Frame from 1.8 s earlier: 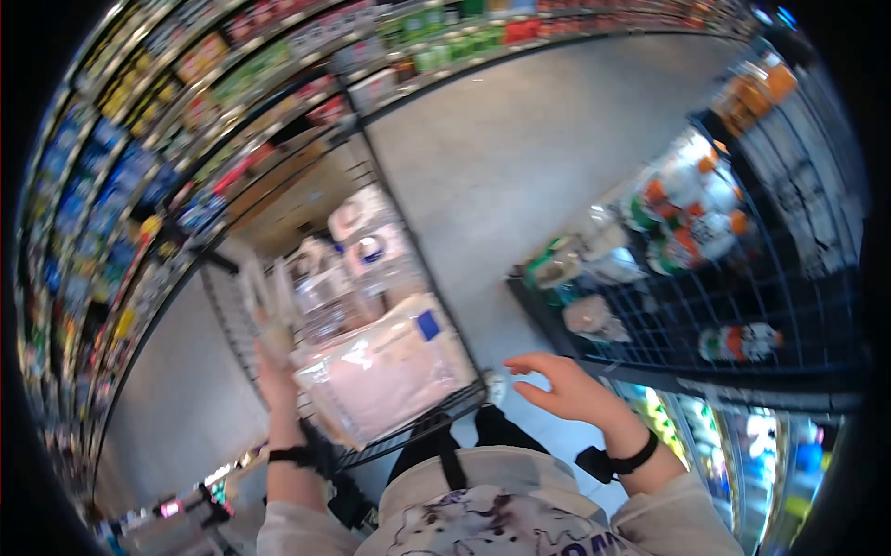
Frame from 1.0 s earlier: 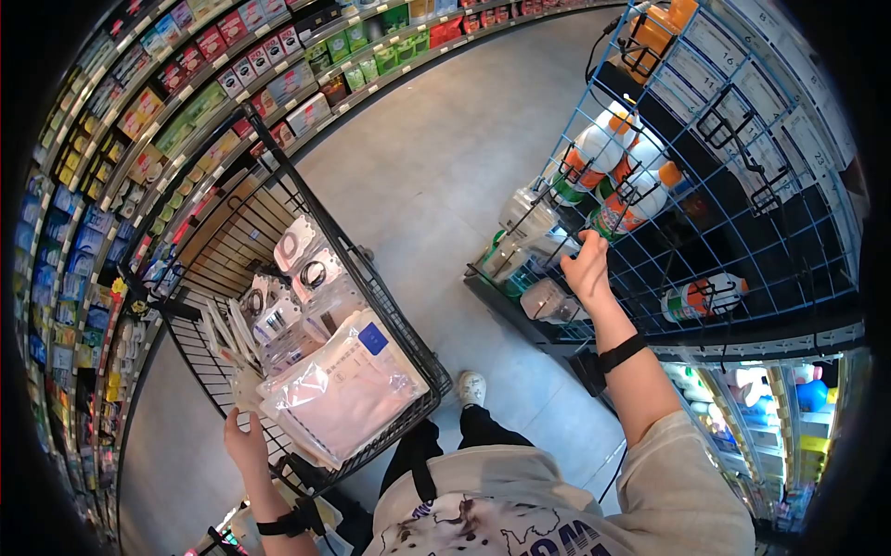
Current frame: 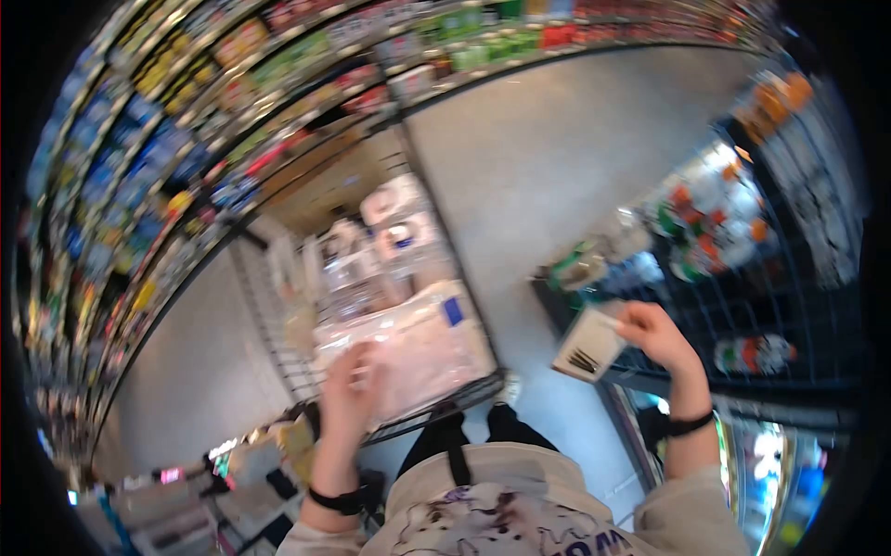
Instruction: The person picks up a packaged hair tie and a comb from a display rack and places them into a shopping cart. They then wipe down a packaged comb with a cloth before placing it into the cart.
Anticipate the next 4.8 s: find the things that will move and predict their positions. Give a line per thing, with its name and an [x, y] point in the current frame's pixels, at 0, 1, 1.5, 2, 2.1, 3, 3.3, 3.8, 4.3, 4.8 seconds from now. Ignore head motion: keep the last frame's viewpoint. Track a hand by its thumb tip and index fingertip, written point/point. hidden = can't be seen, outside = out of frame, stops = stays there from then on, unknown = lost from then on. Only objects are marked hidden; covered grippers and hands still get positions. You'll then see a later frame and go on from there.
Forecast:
white packet of black hair clips: [589, 345] [294, 347] [301, 339] [304, 327] [304, 327] hidden hidden hidden hidden hidden
stack of cream hair accessory packets: [622, 231] [622, 231] [622, 231] [622, 231] [626, 235] [596, 251] [582, 273] [580, 289] [589, 294] [586, 305]
left hand: [378, 370]/[367, 348] [311, 373]/[302, 372] [314, 366]/[296, 352] [307, 374]/[280, 358] [308, 376]/[283, 359] [410, 347]/[402, 325] [547, 302]/[543, 261] [597, 289]/[585, 258] [601, 291]/[597, 276] [586, 306]/[586, 274]
right hand: [618, 328]/[622, 331] [479, 393]/[470, 373] [555, 345]/[552, 329] [640, 250]/[659, 235] [636, 251]/[656, 238] [619, 251]/[625, 251] [610, 266]/[624, 265] [616, 271]/[624, 274] [622, 238]/[619, 255] [616, 242]/[615, 252]

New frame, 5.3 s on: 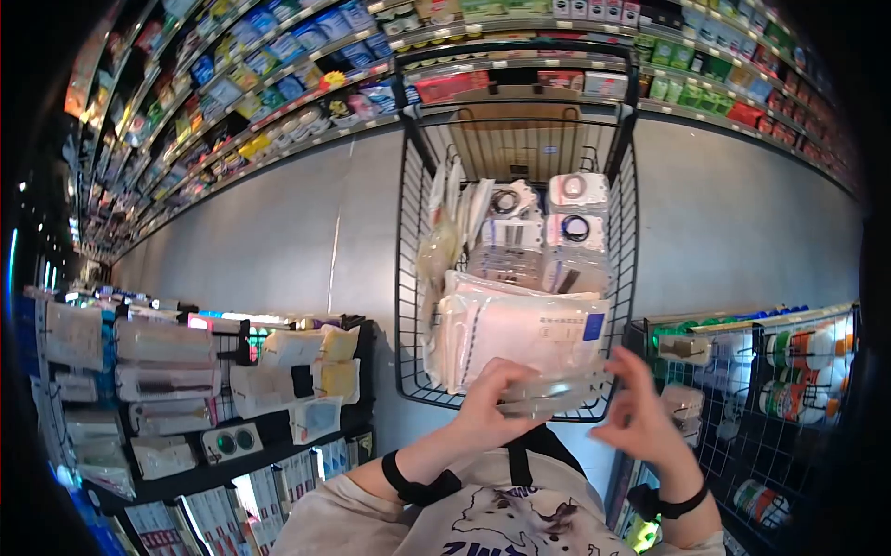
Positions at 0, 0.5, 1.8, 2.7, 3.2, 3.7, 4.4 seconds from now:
stack of cream hair accessory packets: [554, 393] [418, 379] [345, 360] [394, 363] [402, 361] [417, 333] [429, 339]
white cleaning cloth: hidden hidden [450, 375] [560, 359] stops
left hand: [541, 416]/[531, 377] [412, 398]/[386, 365] [344, 374]/[323, 361] [406, 380]/[375, 370] [409, 380]/[382, 381] [419, 358]/[395, 350] [426, 368]/[404, 329]
right hand: [600, 423]/[612, 366] [437, 377]/[421, 352] [453, 381]/[442, 367] [439, 333]/[422, 323] [422, 307]/[423, 306] [430, 284]/[417, 269] [549, 376]/[551, 352]

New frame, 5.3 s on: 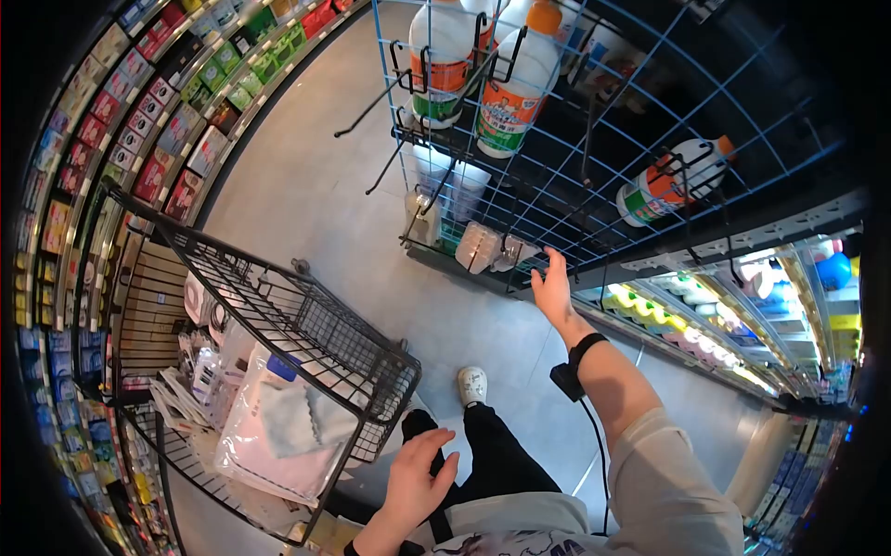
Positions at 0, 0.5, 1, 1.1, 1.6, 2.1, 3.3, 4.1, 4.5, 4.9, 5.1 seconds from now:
packaged black-bristled hairbrush: [515, 252] [507, 264] [496, 328] [498, 335] [475, 432] [223, 486] [233, 447] stops
bunch of packaged pink combs: [477, 247] [477, 247] [477, 247] [477, 247] [477, 247] [477, 247] [470, 245] [468, 249] [459, 266] [456, 287] [459, 290]
left hand: [456, 456]/[449, 436] [454, 458]/[446, 445] [457, 443]/[450, 429] [458, 439]/[451, 425] [463, 472]/[454, 450] [226, 509]/[222, 500] [261, 491]/[228, 478] [275, 487]/[247, 472] [303, 482]/[281, 465] [390, 460]/[388, 448] [437, 410]/[430, 383]
right hand: [535, 269]/[545, 249] [528, 262]/[529, 257] [526, 298]/[525, 293] [528, 301]/[527, 296] [514, 359]/[506, 352] [401, 406]/[390, 404] [474, 258]/[493, 232] [463, 260]/[490, 237] [460, 266]/[477, 246] [459, 286]/[474, 265] [464, 287]/[478, 267]

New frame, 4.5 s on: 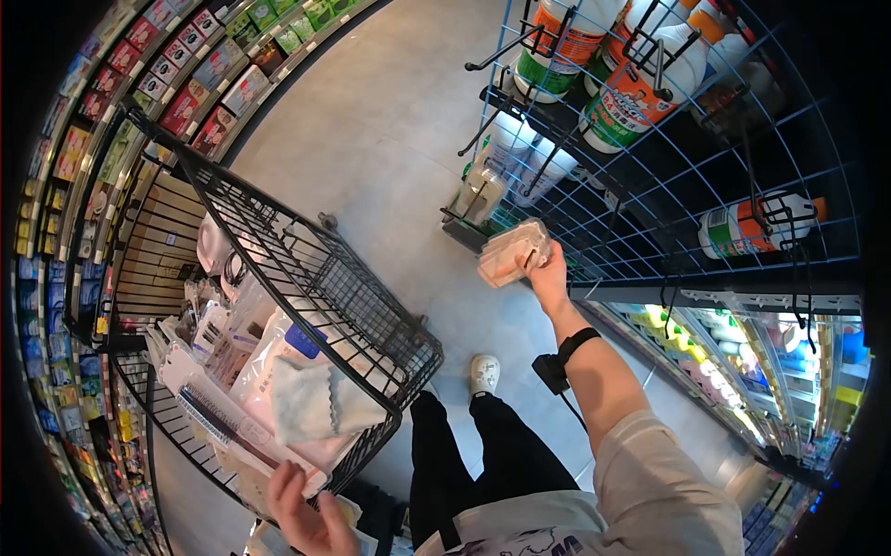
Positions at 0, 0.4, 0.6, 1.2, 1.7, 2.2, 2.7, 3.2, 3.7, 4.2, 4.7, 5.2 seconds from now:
bunch of packaged pink combs: [512, 254] [508, 276] [510, 281] [517, 302] [513, 319] [513, 324] [549, 375] [274, 462] [283, 405] [289, 395] [288, 402] [288, 402]
white cleaning cloth: [319, 400] [319, 400] [319, 400] [319, 400] [319, 400] [319, 400] [319, 400] [319, 400] [344, 419] [351, 407] stops
left hand: [323, 492]/[299, 472] [434, 477]/[437, 465] [488, 420]/[487, 390] [528, 302]/[517, 267] [514, 310]/[509, 290] [511, 317]/[505, 292] [542, 385]/[534, 340] [243, 504]/[230, 451] [248, 436]/[217, 417] [298, 435]/[216, 419] [299, 449]/[245, 424] [306, 451]/[257, 424]
right hand: [518, 255]/[538, 238] [518, 278]/[535, 257] [524, 281]/[539, 261] [534, 291]/[539, 271] [523, 298]/[519, 274] [530, 259]/[522, 260] [556, 277]/[534, 286] [324, 451]/[292, 430] [353, 446]/[336, 439] [463, 252]/[465, 238] [485, 202]/[511, 192] [481, 199]/[499, 195]

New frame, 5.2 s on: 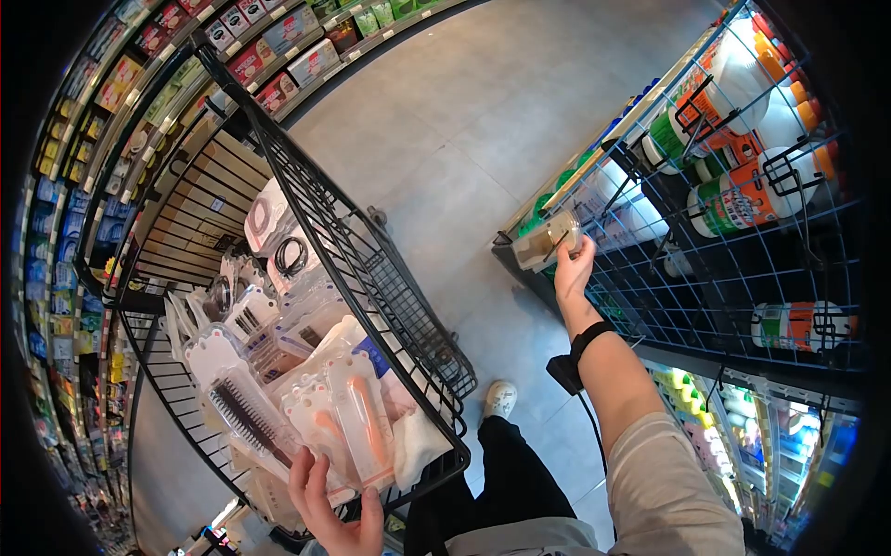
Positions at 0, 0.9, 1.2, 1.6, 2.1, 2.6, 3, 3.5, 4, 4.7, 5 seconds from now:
packaged tan wooden comb: [546, 242] [538, 315] outside [253, 519] [331, 423] [322, 359] [368, 456] stops
white cleaning cloth: [418, 442] [418, 442] [418, 442] [418, 442] [432, 443] [548, 525] [612, 487] [690, 535] [671, 534] outside outside
left hand: [366, 486]/[317, 456] [392, 504]/[363, 476] outside/[455, 527] outside/[270, 529] [322, 420]/[343, 406] [398, 403]/[329, 380] outside outside/[702, 533] outside/[675, 527] outside/[709, 552] outside
right hand: [560, 240]/[578, 240] [558, 316]/[562, 303] outside [409, 494]/[381, 475] [446, 483]/[438, 474] [642, 525]/[635, 536] [676, 502]/[676, 488] outside/[747, 534] [759, 532]/[765, 497] unknown

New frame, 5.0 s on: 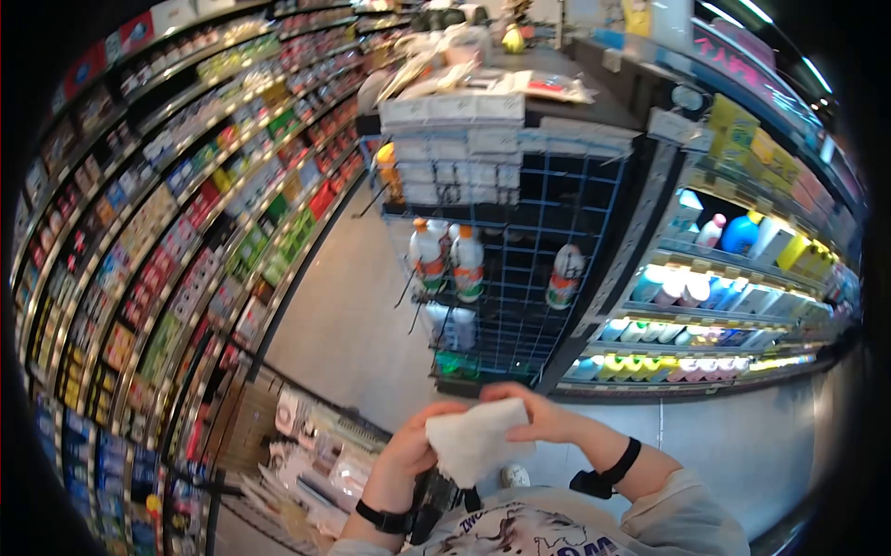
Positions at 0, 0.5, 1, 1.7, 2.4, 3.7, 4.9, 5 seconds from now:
white cleaning cloth: [477, 436] [614, 320] [584, 197] [540, 177] [488, 174] [584, 217] [425, 188] [412, 191]
left hand: [448, 423]/[459, 406] [462, 403]/[476, 383] [555, 311]/[550, 289] [507, 230]/[498, 223] [501, 228]/[493, 227] [501, 228]/[495, 221] [428, 220]/[423, 219] [428, 222]/[421, 221]
right hand: [501, 433]/[487, 397] [633, 337]/[629, 313] [614, 231]/[582, 197] [561, 210]/[531, 167] [508, 194]/[476, 175] [618, 225]/[589, 215] [444, 206]/[425, 200] [440, 212]/[421, 211]

